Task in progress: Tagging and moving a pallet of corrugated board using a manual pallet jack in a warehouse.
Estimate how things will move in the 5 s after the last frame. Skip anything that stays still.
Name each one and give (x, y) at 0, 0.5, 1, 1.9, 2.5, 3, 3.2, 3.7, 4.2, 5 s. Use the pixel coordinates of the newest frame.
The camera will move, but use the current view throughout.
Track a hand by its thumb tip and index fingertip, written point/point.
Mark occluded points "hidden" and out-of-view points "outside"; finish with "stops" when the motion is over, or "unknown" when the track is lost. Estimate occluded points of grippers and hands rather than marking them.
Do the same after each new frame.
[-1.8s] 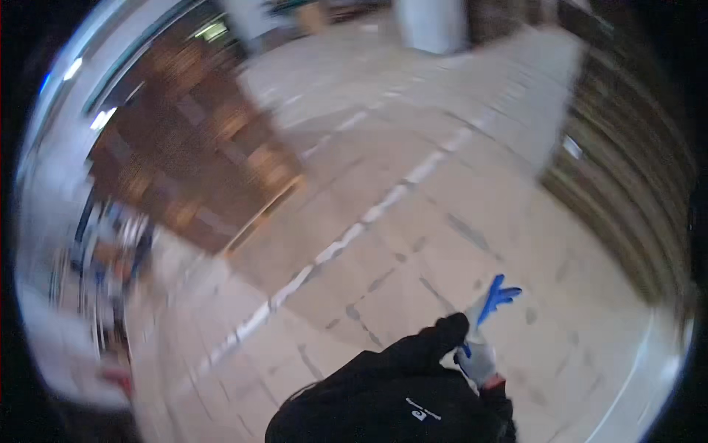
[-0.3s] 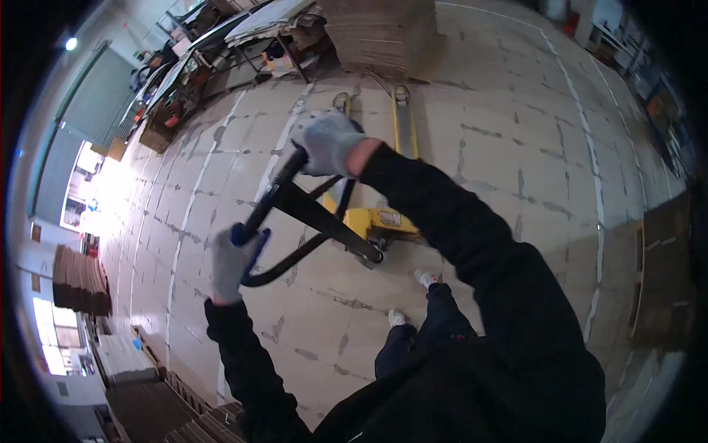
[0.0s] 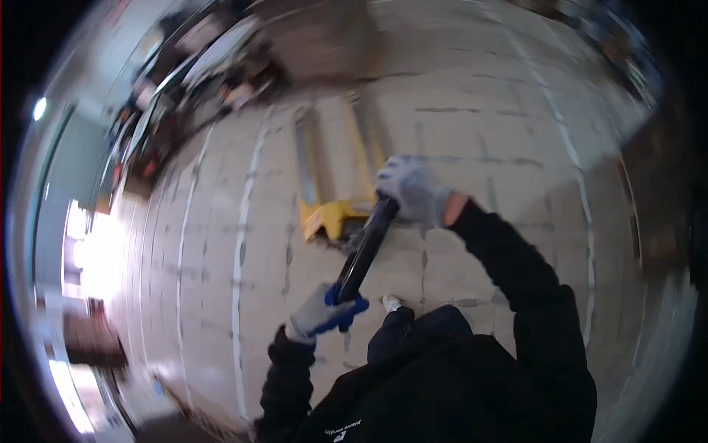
yellow manual pallet jack: (337, 213) (443, 254) (543, 268) (627, 321) (651, 335) (669, 349) hidden hidden hidden hidden
left hand: (358, 305)/(355, 305) (382, 330)/(376, 328) (530, 318)/(524, 317) (625, 331)/(621, 331) (659, 322)/(654, 324) (666, 358)/(664, 360) unknown
right hand: (385, 207)/(382, 198) (537, 349)/(535, 338) (572, 422)/(568, 422) (595, 416)/(593, 416) (598, 440)/(595, 440) (639, 406)/(637, 406) (648, 391)/(647, 392) unknown

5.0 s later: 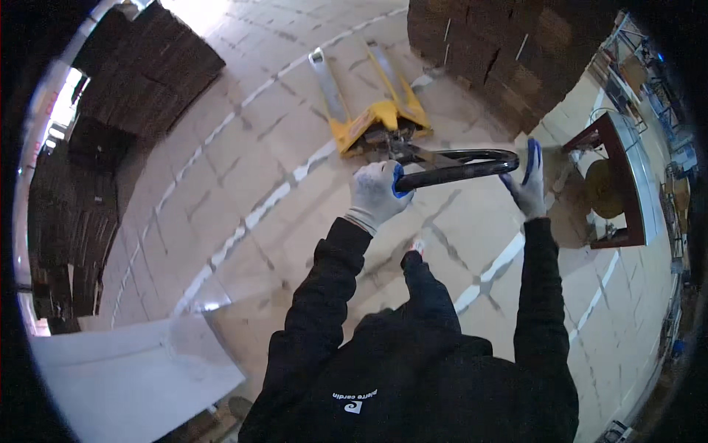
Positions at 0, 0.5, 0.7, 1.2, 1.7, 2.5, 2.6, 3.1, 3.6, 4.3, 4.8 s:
yellow manual pallet jack: (379, 120) (404, 266) (438, 342) (446, 440) outside outside outside outside outside outside (259, 410)
left hand: (406, 189)/(394, 173) (335, 310)/(322, 315) (336, 380)/(325, 386) outside outside outside outside outside outside outside (181, 384)/(175, 380)
right hand: (507, 173)/(529, 147) (485, 307)/(485, 293) (483, 360)/(487, 349) (500, 421)/(503, 416) outside outside outside outside outside (270, 386)/(273, 377) (224, 332)/(234, 324)

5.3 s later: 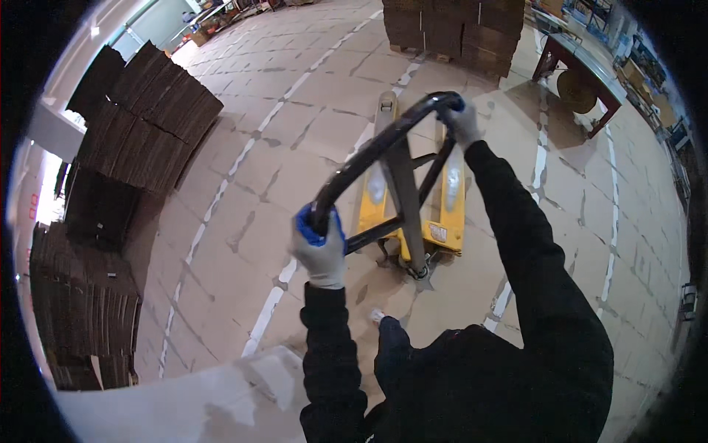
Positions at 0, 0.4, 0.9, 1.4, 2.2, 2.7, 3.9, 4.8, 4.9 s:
yellow manual pallet jack: (412, 230) (350, 187) (301, 127) (278, 94) (313, 59) (357, 42) (421, 15) outside outside
left hand: (331, 207)/(316, 204) (312, 153)/(298, 147) (277, 141)/(267, 129) (253, 93)/(249, 84) (314, 31)/(315, 27) (335, 18)/(335, 14) outside outside outside
right hand: (439, 105)/(439, 105) (428, 77)/(426, 76) (382, 58)/(383, 55) (360, 42)/(368, 41) (372, 60)/(382, 62) (395, 47)/(403, 47) (470, 4)/(472, 6) outside outside

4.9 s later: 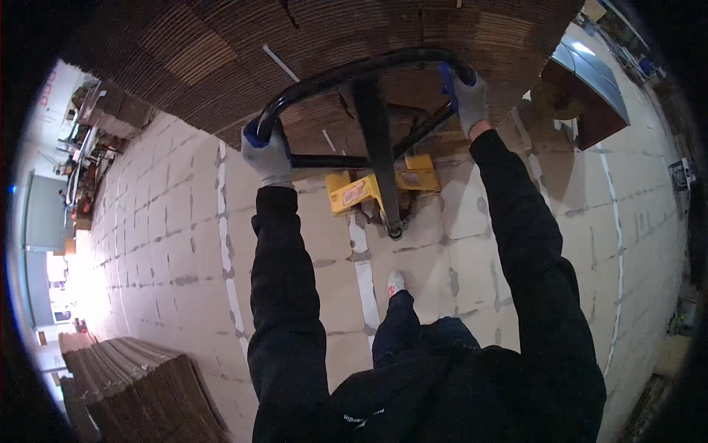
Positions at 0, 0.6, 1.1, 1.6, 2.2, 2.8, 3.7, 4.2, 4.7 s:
yellow manual pallet jack: (383, 184) (386, 185) (417, 262) (410, 282) (399, 294) (398, 238) (437, 256) (386, 218) (397, 279)
left hand: (275, 118)/(267, 119) (303, 285)/(297, 269) (398, 391)/(377, 383) (403, 400)/(391, 396) (409, 390)/(400, 383) (413, 396)/(407, 388) (413, 398)/(401, 398) (413, 401)/(407, 397) (422, 398)/(409, 392)
right hand: (451, 67)/(452, 65) (508, 224)/(500, 209) (497, 292)/(491, 284) (446, 396)/(451, 386) (442, 383)/(447, 374) (437, 386)/(437, 383) (439, 392)/(438, 387) (433, 396)/(436, 391) (451, 389)/(455, 380)

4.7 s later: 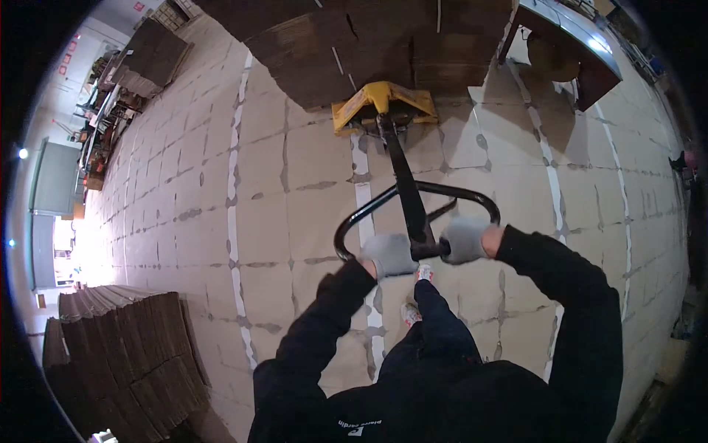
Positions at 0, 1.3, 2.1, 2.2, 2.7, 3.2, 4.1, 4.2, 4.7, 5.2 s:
tall pallet stack of corrugated board: (371, 42) (371, 42) (371, 42) (371, 42) (371, 42) (371, 42) (371, 42) (371, 42) (371, 42) outside
left hand: (413, 268)/(398, 263) (405, 314)/(395, 312) (407, 314)/(399, 313) (407, 312)/(399, 311) (406, 221)/(388, 218) (405, 316)/(399, 315) (398, 226)/(376, 214) (406, 282)/(389, 273) (406, 318)/(395, 316) (403, 279)/(386, 272)
right hand: (448, 260)/(453, 253) (428, 305)/(428, 302) (430, 313)/(432, 309) (427, 314)/(430, 311) (444, 209)/(447, 202) (428, 313)/(429, 309) (443, 213)/(443, 204) (444, 273)/(443, 265) (424, 312)/(426, 309) (424, 270)/(427, 260)

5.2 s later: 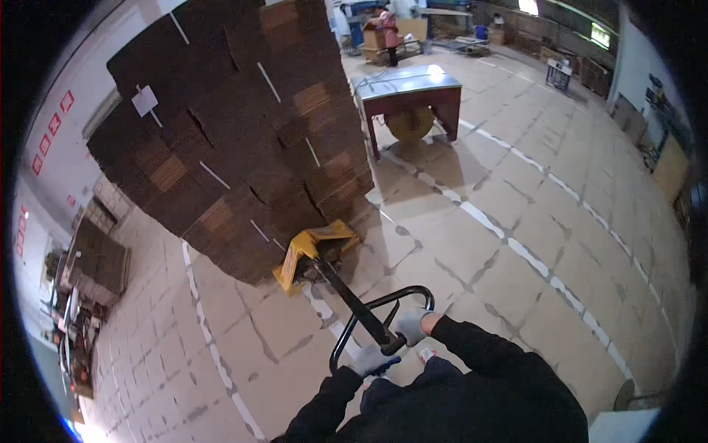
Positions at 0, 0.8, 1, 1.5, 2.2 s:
yellow manual pallet jack: (309, 246) (303, 337) (300, 360) (281, 411) outside
tall pallet stack of corrugated board: (238, 144) (206, 214) (199, 240) (169, 306) (162, 378)
left hand: (400, 358)/(386, 364) (303, 408)/(294, 406) (292, 415)/(283, 414) outside outside
right hand: (410, 343)/(408, 336) (321, 405)/(321, 395) (308, 419)/(309, 412) outside outside

